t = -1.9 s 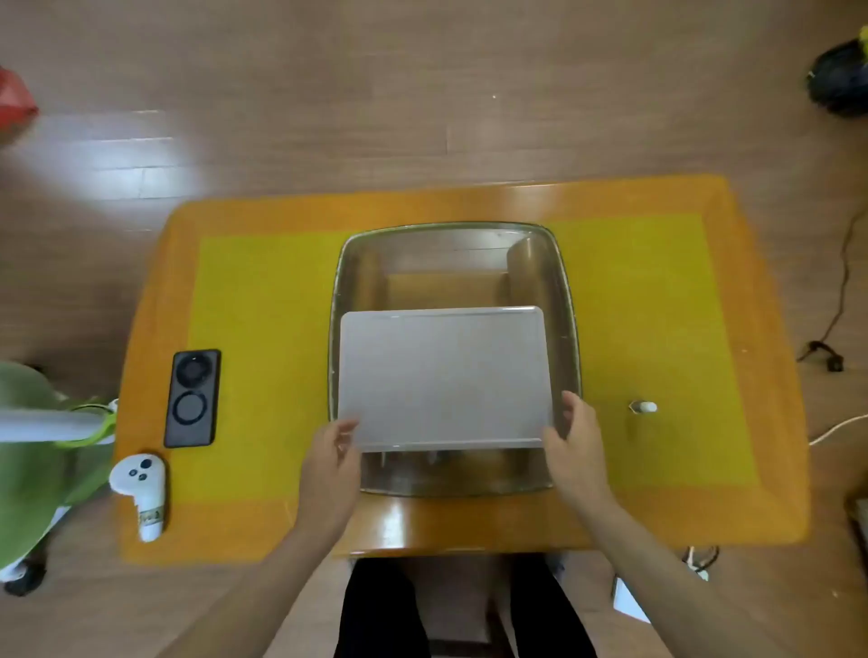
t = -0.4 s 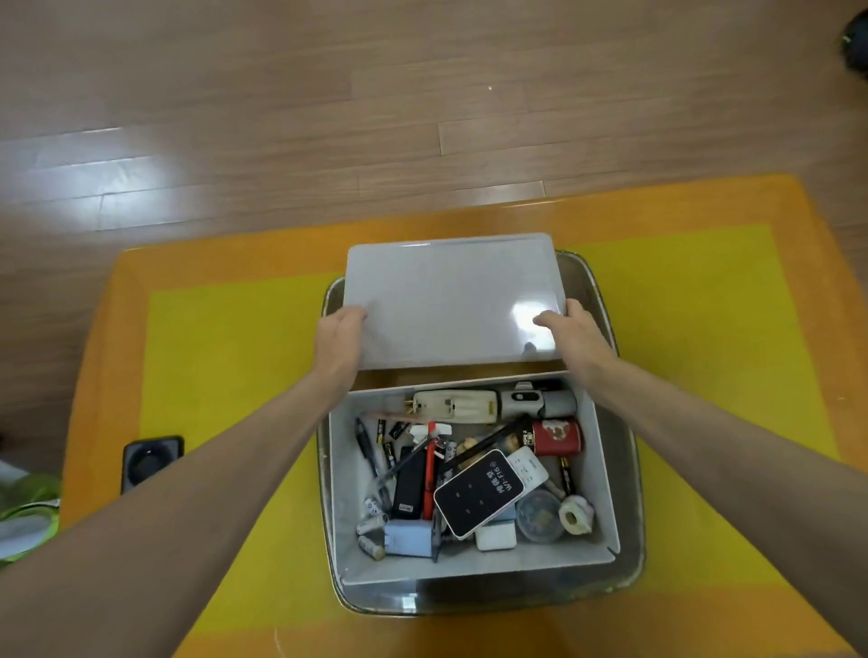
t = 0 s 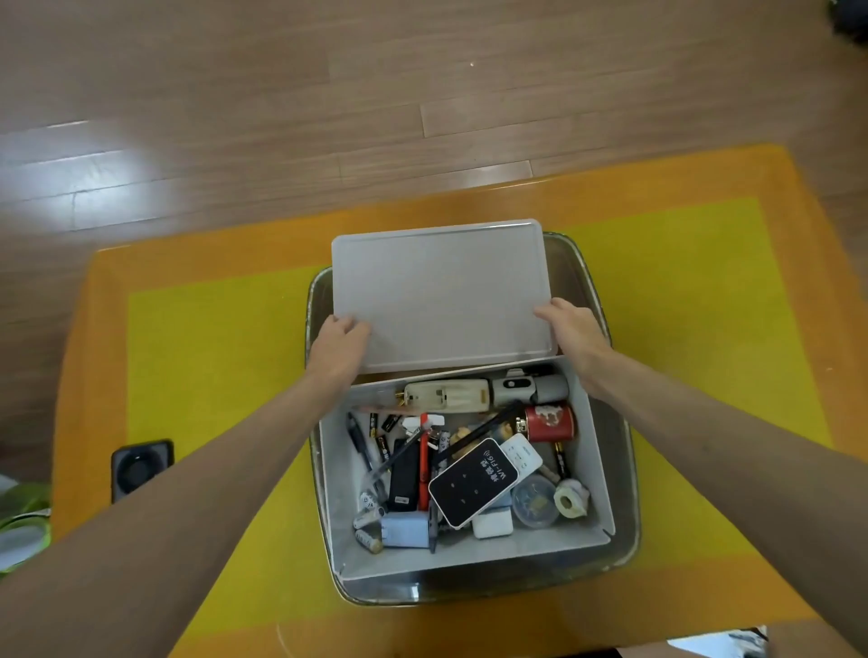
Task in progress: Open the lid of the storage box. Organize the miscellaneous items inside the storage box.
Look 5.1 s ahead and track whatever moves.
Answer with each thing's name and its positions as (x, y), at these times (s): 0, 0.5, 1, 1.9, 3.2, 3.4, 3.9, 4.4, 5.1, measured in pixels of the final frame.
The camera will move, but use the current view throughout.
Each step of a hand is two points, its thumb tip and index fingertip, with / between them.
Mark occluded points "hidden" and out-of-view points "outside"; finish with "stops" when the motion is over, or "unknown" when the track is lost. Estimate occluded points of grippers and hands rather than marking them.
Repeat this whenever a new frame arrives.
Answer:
small bottle with white cap: (715, 459) (715, 459) (715, 459) (572, 472) (565, 541) (559, 537) (560, 548) stops
black pocket Wi-Fi device with white rim: (472, 482) (472, 482) (482, 470) (429, 490) (448, 654) (438, 656) outside outside outside
white remote with coloured buttons: (518, 459) (518, 459) (518, 459) (518, 459) (500, 604) (505, 589) (494, 578) (417, 576) (433, 612)
white and grey mini fan: (528, 388) (528, 388) (528, 388) (528, 388) (528, 388) (528, 388) (528, 388) (528, 388) (520, 410)
left hand: (362, 327)/(367, 330) (465, 461)/(484, 435) (497, 511)/(487, 447) (452, 520)/(427, 460) (480, 633)/(469, 571) (523, 637)/(503, 573) (515, 610)/(486, 554) (428, 582)/(403, 541) (445, 598)/(435, 536)
right hand: (537, 306)/(536, 309) (628, 495)/(615, 466) (704, 481)/(746, 456) (558, 486)/(552, 458) (543, 544)/(559, 548) (535, 547)/(549, 532) (555, 555)/(546, 538) (548, 563)/(548, 541) (532, 496)/(521, 479)

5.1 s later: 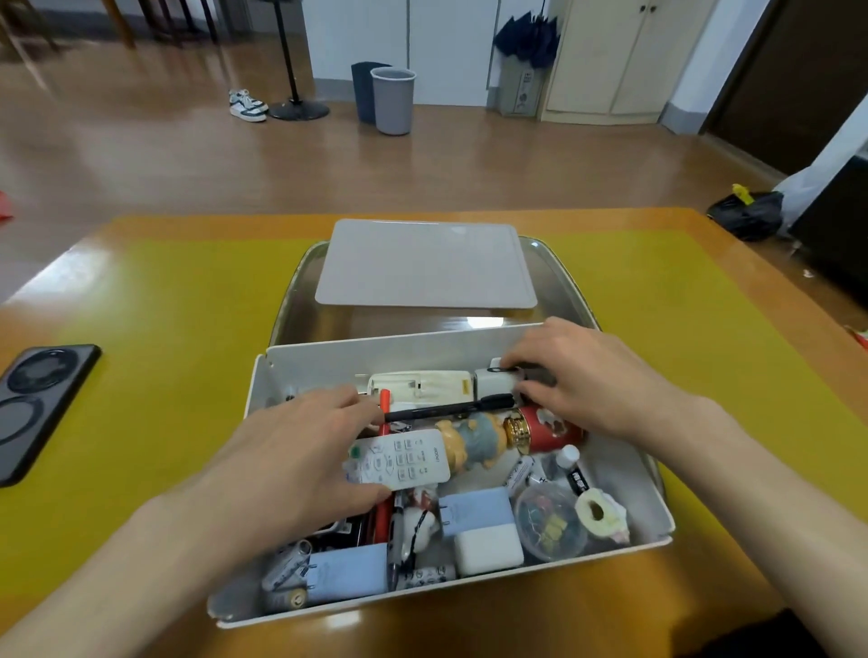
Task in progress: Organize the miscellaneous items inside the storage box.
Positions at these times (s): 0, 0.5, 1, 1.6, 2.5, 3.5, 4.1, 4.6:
white remote with coloured buttons: (387, 461) (356, 508) (356, 508) (356, 508) (353, 438) (356, 422) (336, 409) (367, 428)
white and grey mini fan: (503, 383) (505, 379) (509, 348) (407, 413) (426, 396) stops
black pen: (449, 408) (468, 401) (407, 336) (356, 385) hidden (362, 389) stops
white rabbit figurine with black hat: (418, 521) (418, 521) (418, 521) (418, 521) (418, 521) (424, 492) (554, 335) (564, 360)
grey and black pen: (397, 532) (397, 532) (397, 532) (397, 532) (397, 532) (397, 532) (362, 568) (389, 534)
left hand: (405, 482)/(400, 404) (445, 402)/(443, 390) (379, 346)/(377, 358) (347, 409)/(327, 421) (346, 443)/(352, 406) (343, 433)/(341, 420) (416, 511)/(412, 480) (368, 461)/(386, 388)
right hand: (519, 378)/(505, 367) (521, 395)/(502, 362) (511, 348)/(509, 320) (415, 406)/(409, 390) (442, 508)/(442, 487) (408, 548)/(435, 470) (532, 343)/(545, 337) (536, 356)/(543, 360)

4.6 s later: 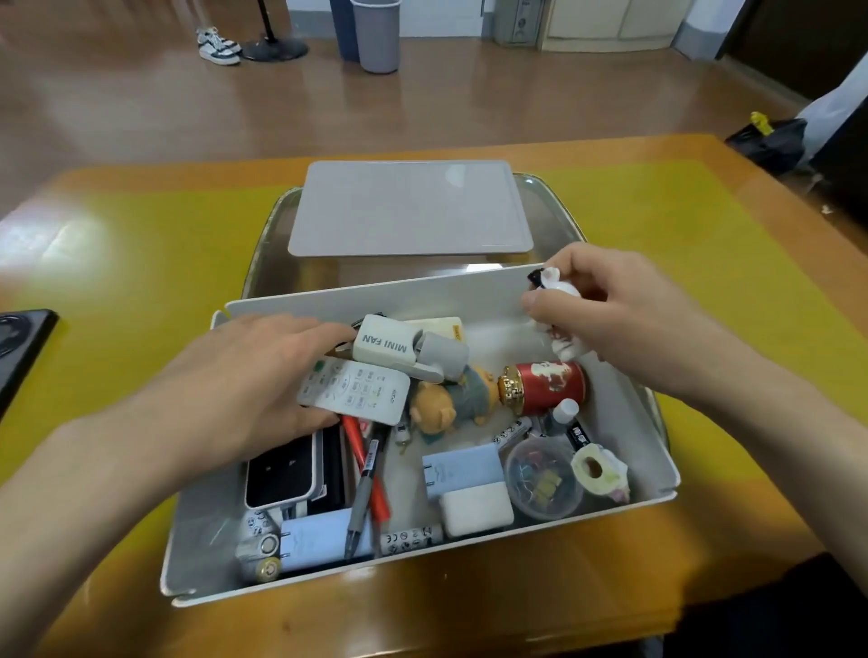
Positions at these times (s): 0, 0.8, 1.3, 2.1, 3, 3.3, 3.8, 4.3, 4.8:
white remote with coloured buttons: (342, 387) (361, 431) stops
white rabbit figurine with black hat: (559, 301) (682, 305) (680, 291) (580, 298) (544, 327) (535, 331) (542, 323) (535, 314) (535, 314)
white rabbit figurine with pink details: (599, 471) (608, 468) (559, 374) (412, 263) (499, 318) stops
left hand: (345, 422)/(362, 342) (649, 487)/(621, 436) (555, 366)/(537, 355) (416, 245)/(435, 246) (524, 319)/(503, 317) (496, 309)/(493, 309) (498, 309)/(494, 309) (495, 324)/(498, 280) (417, 382)/(409, 308)
right hand: (526, 298)/(535, 303) (648, 287)/(670, 304) (652, 267)/(660, 282) (547, 302)/(556, 275) (542, 333)/(526, 300) (557, 312)/(519, 296) (539, 314)/(539, 293) (560, 282)/(546, 265) (537, 323)/(524, 324)

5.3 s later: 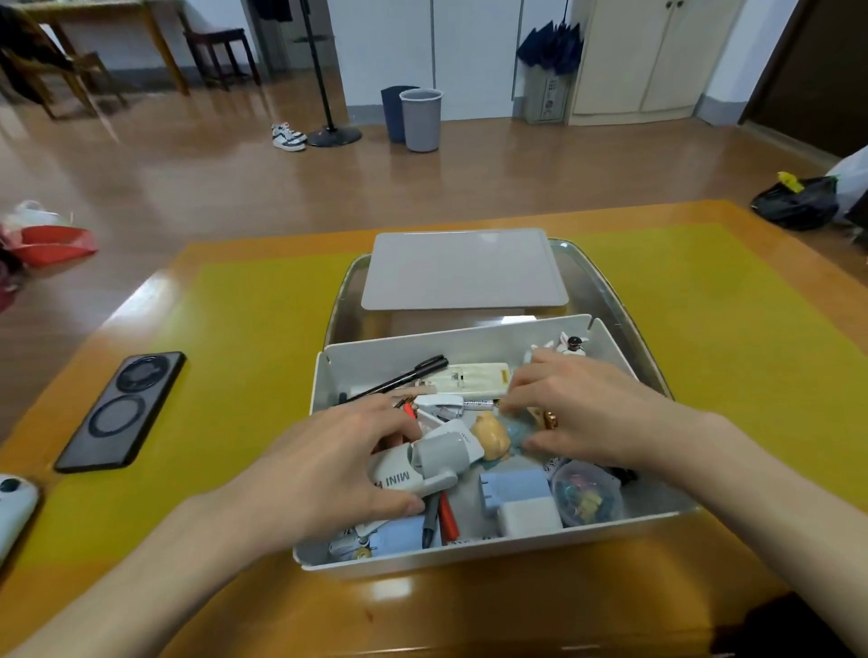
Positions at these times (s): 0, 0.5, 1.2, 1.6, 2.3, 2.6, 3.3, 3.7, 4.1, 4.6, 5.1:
small bottle with white cap: (599, 446) (599, 446) (599, 446) (599, 446) (599, 446) (599, 446) (599, 446) (599, 446) (599, 446) (599, 435) (600, 424)
white and grey mini fan: (418, 463) (428, 489) (447, 496) stops
yellow animal figurine in blue shirt: (503, 433) (502, 431) (560, 354) (570, 337) (586, 303) (588, 314) (520, 364) (510, 353) (515, 356) (498, 385) (505, 399)
cream remote with open battery slot: (464, 379) (464, 379) (492, 385) (482, 404) (415, 395) (376, 389) (406, 390) stops
left hand: (429, 511)/(429, 439) (442, 487)/(441, 427) (501, 396)/(497, 373) (485, 417)/(490, 387) (510, 405)/(522, 400) (496, 418)/(482, 408) (536, 406)/(512, 361) (500, 375)/(503, 351) (479, 338)/(495, 338) (458, 370)/(456, 379) (514, 422)/(507, 387)
right hand: (517, 441)/(494, 409) (517, 434)/(489, 412) (585, 359)/(575, 332) (578, 350)/(580, 318) (583, 325)/(584, 284) (577, 310)/(581, 277) (515, 333)/(554, 349) (543, 387)/(515, 317) (526, 387)/(536, 365) (474, 414)/(519, 392) (592, 446)/(597, 421)

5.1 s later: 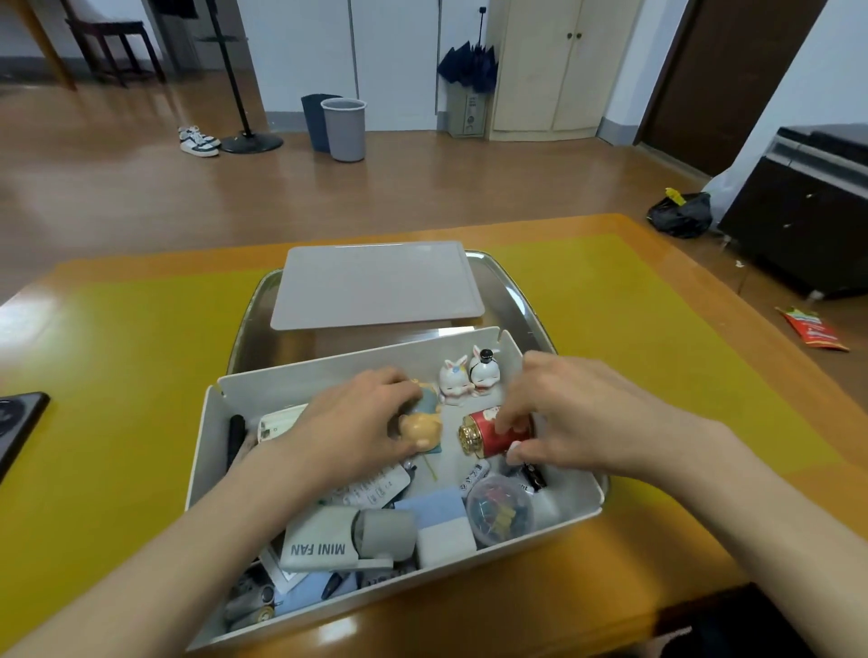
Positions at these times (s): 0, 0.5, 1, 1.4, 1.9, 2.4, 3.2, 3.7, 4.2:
small bottle with white cap: (510, 436) (509, 424) (455, 387) (440, 395) (441, 405) (441, 405) (441, 405) hidden hidden
white and grey mini fan: (347, 539) (347, 539) (347, 539) (347, 539) (347, 539) (349, 524) (306, 430) stops
light blue charger: (433, 507) (433, 507) (433, 507) (433, 507) (433, 507) (433, 507) (432, 492) (488, 397) (478, 408)
light blue charger: (315, 592) (315, 592) (315, 592) (315, 592) (315, 592) (315, 592) (315, 592) (325, 581) (335, 571)
grey and black pen: hidden hidden hidden hidden hidden hidden (366, 544) (382, 534) (382, 534)
left hand: (429, 442)/(422, 404) (434, 436)/(421, 404) (432, 445)/(414, 412) (434, 441)/(414, 409) (403, 439)/(398, 413) (366, 556)/(357, 499) (376, 501)/(379, 482) unknown
right hand: (501, 460)/(506, 434) (507, 417)/(503, 407) (460, 382)/(449, 373) (437, 391)/(433, 384) (477, 436)/(475, 411) (457, 446)/(454, 433) (431, 504)/(426, 490) (485, 409)/(480, 377) (491, 403)/(472, 388)

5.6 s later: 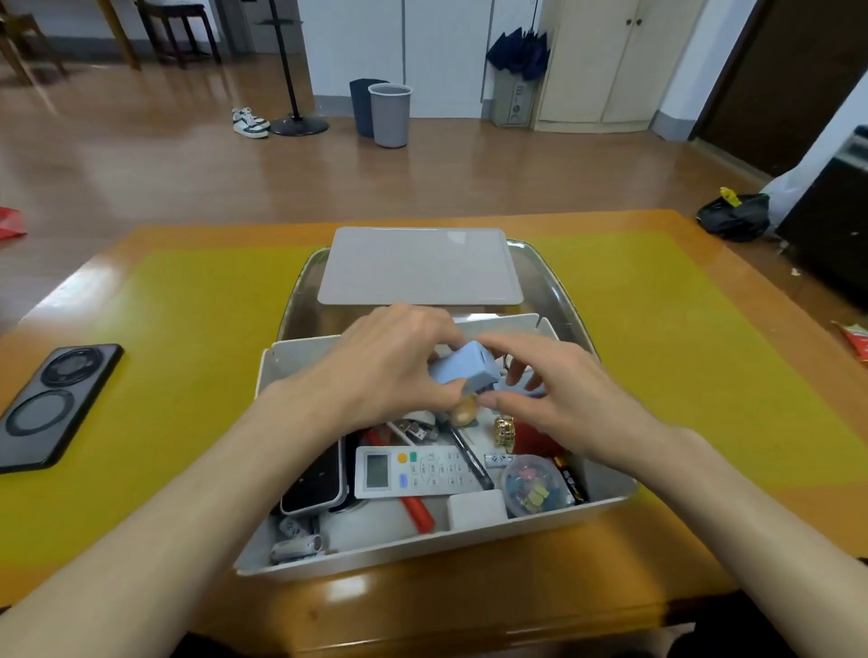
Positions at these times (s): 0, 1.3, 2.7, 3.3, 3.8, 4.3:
light blue charger: (465, 368) (527, 371) (518, 374) stops
left hand: (475, 390)/(468, 361) (481, 404)/(492, 380) (478, 399)/(489, 376) (475, 390)/(489, 365) (468, 384)/(481, 359) (471, 386)/(479, 361)
right hand: (481, 399)/(468, 340) (527, 383)/(520, 360) (518, 386)/(509, 351) (514, 384)/(504, 343) (526, 387)/(518, 349) (517, 393)/(505, 345)

